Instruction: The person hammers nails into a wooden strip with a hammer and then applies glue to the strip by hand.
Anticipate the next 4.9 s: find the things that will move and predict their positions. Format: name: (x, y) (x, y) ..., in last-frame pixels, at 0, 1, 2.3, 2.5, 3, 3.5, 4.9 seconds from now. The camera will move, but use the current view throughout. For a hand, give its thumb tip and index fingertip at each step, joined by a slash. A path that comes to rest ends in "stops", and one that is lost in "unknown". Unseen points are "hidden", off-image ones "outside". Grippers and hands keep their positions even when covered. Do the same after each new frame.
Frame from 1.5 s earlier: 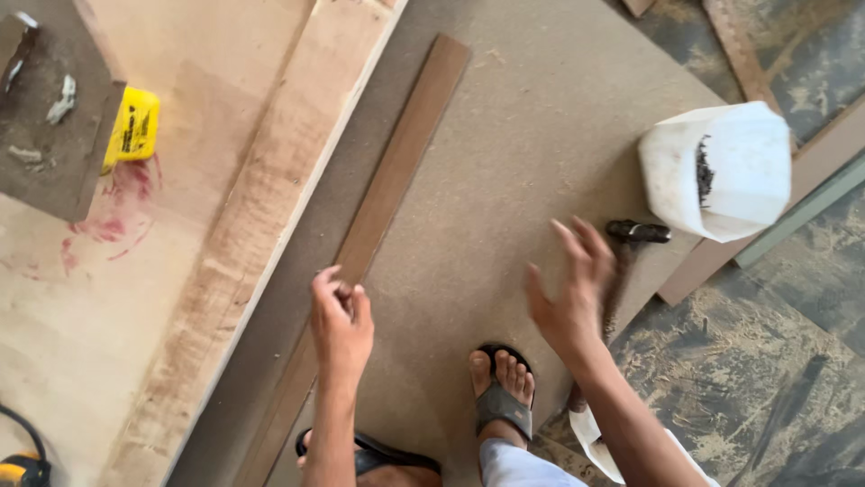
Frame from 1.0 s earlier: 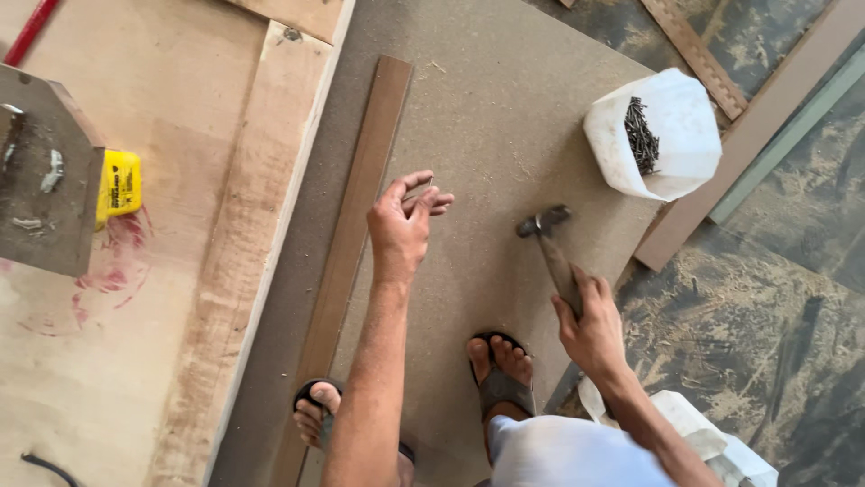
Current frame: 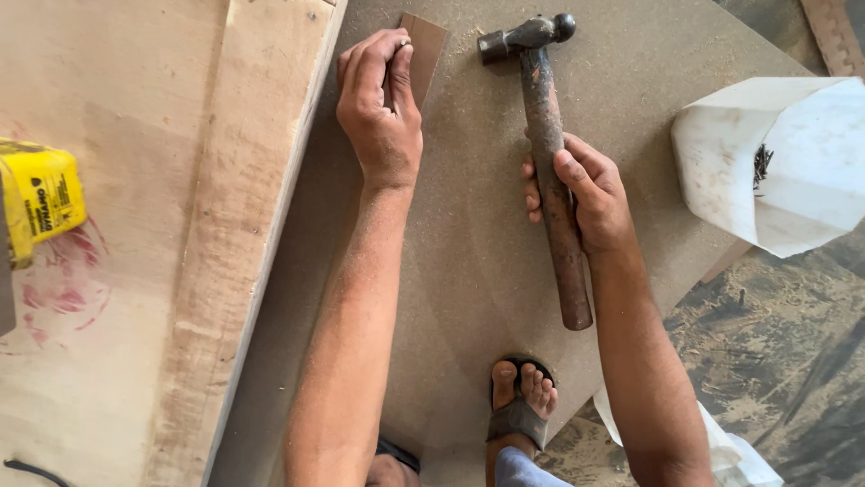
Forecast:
ball-peen hammer with wooden handle: (547, 156) (548, 181) (543, 121) (524, 121) (506, 124) (512, 113) (599, 226)
small metal nail: (404, 43) (405, 45) (413, 49) (410, 45) (411, 49) (407, 53) (527, 28)
left hand: (409, 49)/(406, 40) (413, 49)/(408, 38) (423, 56)/(416, 40) (422, 55)/(413, 36) (423, 52)/(412, 38) (419, 48)/(411, 39) (434, 203)/(432, 179)
right hand: (561, 152)/(533, 135) (553, 222)/(528, 212) (557, 205)/(582, 165) (550, 209)/(574, 169) (528, 200)/(550, 174) (527, 186)/(545, 161) (820, 207)/(839, 197)

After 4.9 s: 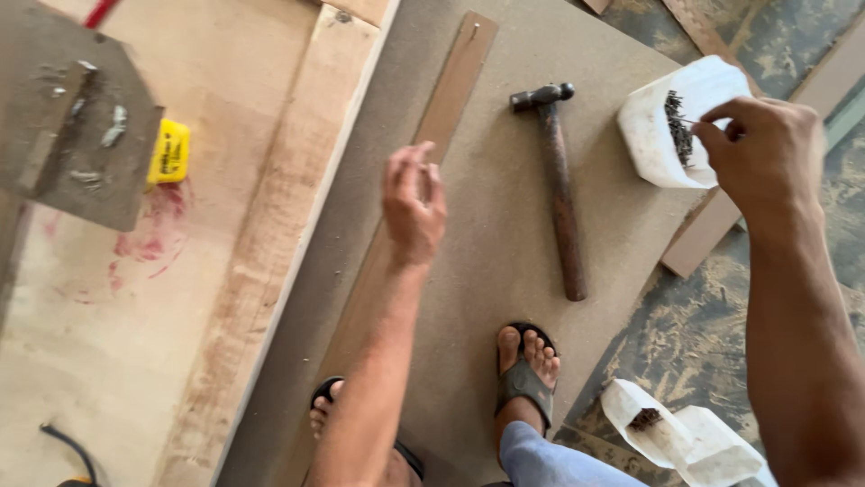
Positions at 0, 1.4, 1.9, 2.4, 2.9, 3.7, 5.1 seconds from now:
ball-peen hammer with wooden handle: (560, 183) (550, 171) (553, 164) (548, 167) (548, 165) (549, 165) (500, 157)
small metal nail: (687, 123) (429, 127) (426, 132) (429, 120) (427, 121) (426, 122) (433, 126)
left hand: (430, 163)/(427, 143) (431, 123)/(428, 115) (428, 132)/(423, 123) (432, 118)/(428, 112) (431, 120)/(427, 112) (431, 120)/(428, 112) (433, 128)/(427, 120)
right hand: (700, 122)/(710, 114) (540, 204)/(558, 174) (544, 193)/(536, 182) (541, 194)/(533, 185) (540, 194)/(532, 184) (542, 191)/(534, 182) (510, 198)/(524, 180)

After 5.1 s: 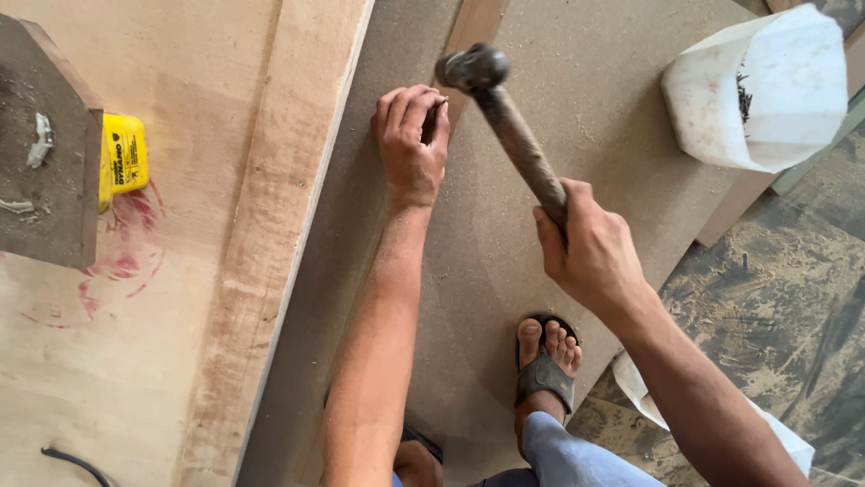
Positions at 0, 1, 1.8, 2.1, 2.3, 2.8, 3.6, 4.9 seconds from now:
ball-peen hammer with wooden handle: (530, 160) (596, 187) (596, 187) (596, 187) (596, 187) (596, 187) (534, 201) (494, 195)
small metal nail: (442, 100) hidden (484, 33) stops
small metal nail: hidden hidden hidden hidden (550, 186) (406, 169) (413, 145) (416, 148)
left hand: (444, 110)/(438, 101) (442, 102)/(438, 95) (488, 133)/(487, 117) (553, 189)/(556, 166) (537, 216)/(550, 185) (413, 178)/(409, 171) (418, 148)/(412, 142) (427, 152)/(415, 146)
right hand: (541, 214)/(557, 189) (713, 171)/(718, 160) (775, 104)/(779, 93) (668, 156)/(680, 123) (554, 194)/(570, 162) (568, 193)/(599, 156) (529, 238)/(540, 179) (513, 240)/(524, 217)

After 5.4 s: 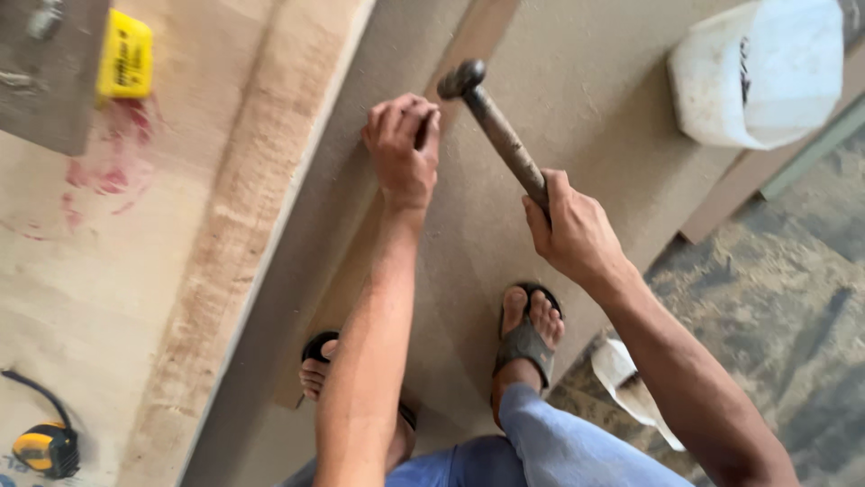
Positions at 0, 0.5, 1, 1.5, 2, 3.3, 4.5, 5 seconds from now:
ball-peen hammer with wooden handle: (515, 156) (561, 186) (561, 186) (561, 186) (561, 186) (504, 251) (427, 260) (501, 276)
small metal nail: hidden hidden hidden hidden (452, 217) (385, 161) (396, 153) (392, 181)
left hand: (437, 122)/(432, 113) (433, 190)/(391, 156) (396, 207)/(395, 176) (383, 290)/(382, 261) (407, 275)/(403, 266) (370, 203)/(367, 196) (376, 197)/(368, 193) (374, 210)/(368, 208)
right hand: (526, 201)/(542, 177) (731, 136)/(727, 131) (742, 89)/(739, 83) (533, 223)/(532, 211) (422, 283)/(428, 254) (484, 289)/(482, 270) (444, 321)/(461, 309) (543, 287)/(557, 285)

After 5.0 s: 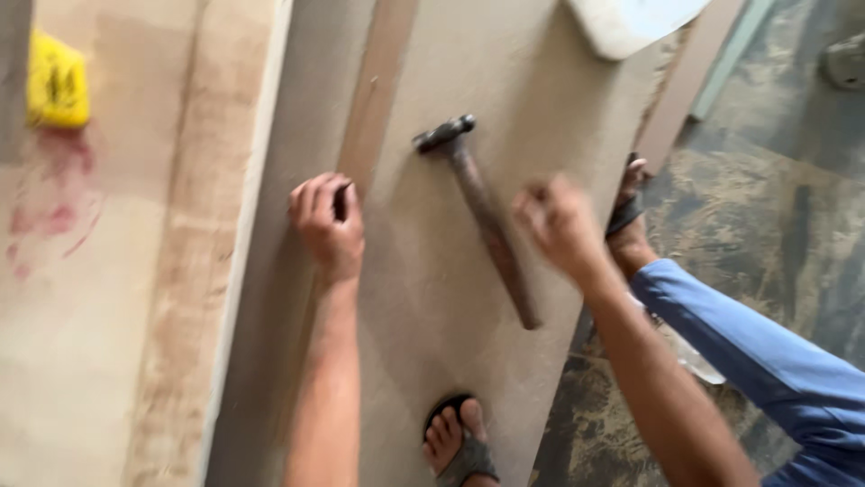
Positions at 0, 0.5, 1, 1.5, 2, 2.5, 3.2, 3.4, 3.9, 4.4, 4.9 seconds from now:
ball-peen hammer with wooden handle: (487, 219) (487, 219) (487, 219) (487, 219) (487, 219) (482, 210) (455, 256) (434, 273) (425, 279) (407, 293) (367, 293)
small metal nail: (359, 197) (363, 223) stops
small metal nail: hidden hidden hidden hidden (402, 282) (314, 270) (314, 267) (314, 265) (316, 261) (322, 270) hidden
small metal nail: hidden hidden hidden (409, 207) (385, 198) stops
left hand: (348, 183)/(343, 180) (331, 210)/(329, 193) (328, 226)/(326, 211) (358, 302)/(354, 288) (401, 294)/(392, 284) (317, 278)/(309, 274) (314, 273)/(309, 267) (315, 271)/(309, 264) (318, 267)/(308, 264) (326, 276)/(316, 277) (303, 250)/(290, 252)
right hand: (524, 197)/(534, 188) outside (612, 18)/(608, 27) (416, 200)/(414, 198) (404, 278)/(408, 275) (481, 244)/(494, 209) (467, 305)/(463, 279) (453, 320)/(451, 292) (442, 319)/(445, 292) (441, 332)/(443, 299) (442, 317)/(447, 312)

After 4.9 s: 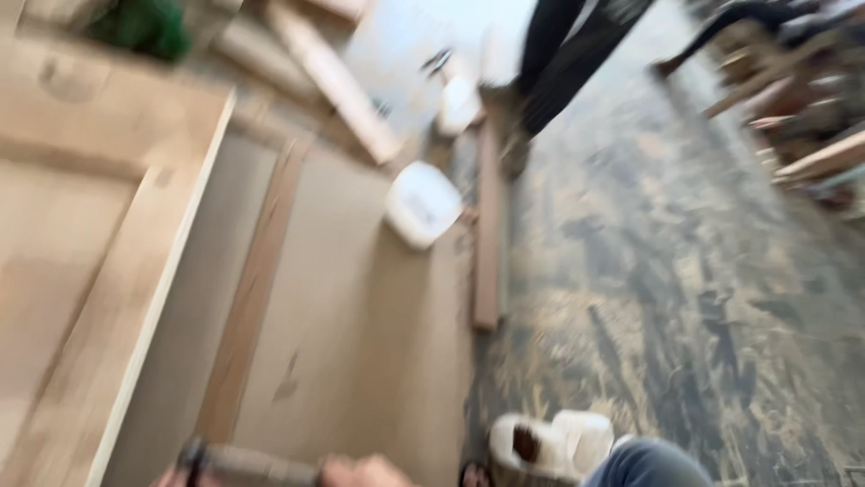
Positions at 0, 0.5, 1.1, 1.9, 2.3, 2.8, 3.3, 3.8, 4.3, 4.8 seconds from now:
ball-peen hammer with wooden handle: (264, 467) (266, 437) (342, 390) (273, 478) outside outside outside outside outside outside
small metal nail: (268, 401) (268, 401) (268, 401) outside outside outside outside outside outside outside
left hand: (196, 431)/(182, 434) (219, 407)/(207, 406) (260, 424)/(250, 413) outside outside outside outside outside outside outside
right hand: (344, 475)/(348, 468) (349, 452)/(355, 442) (345, 438)/(351, 428) outside outside outside outside outside outside outside

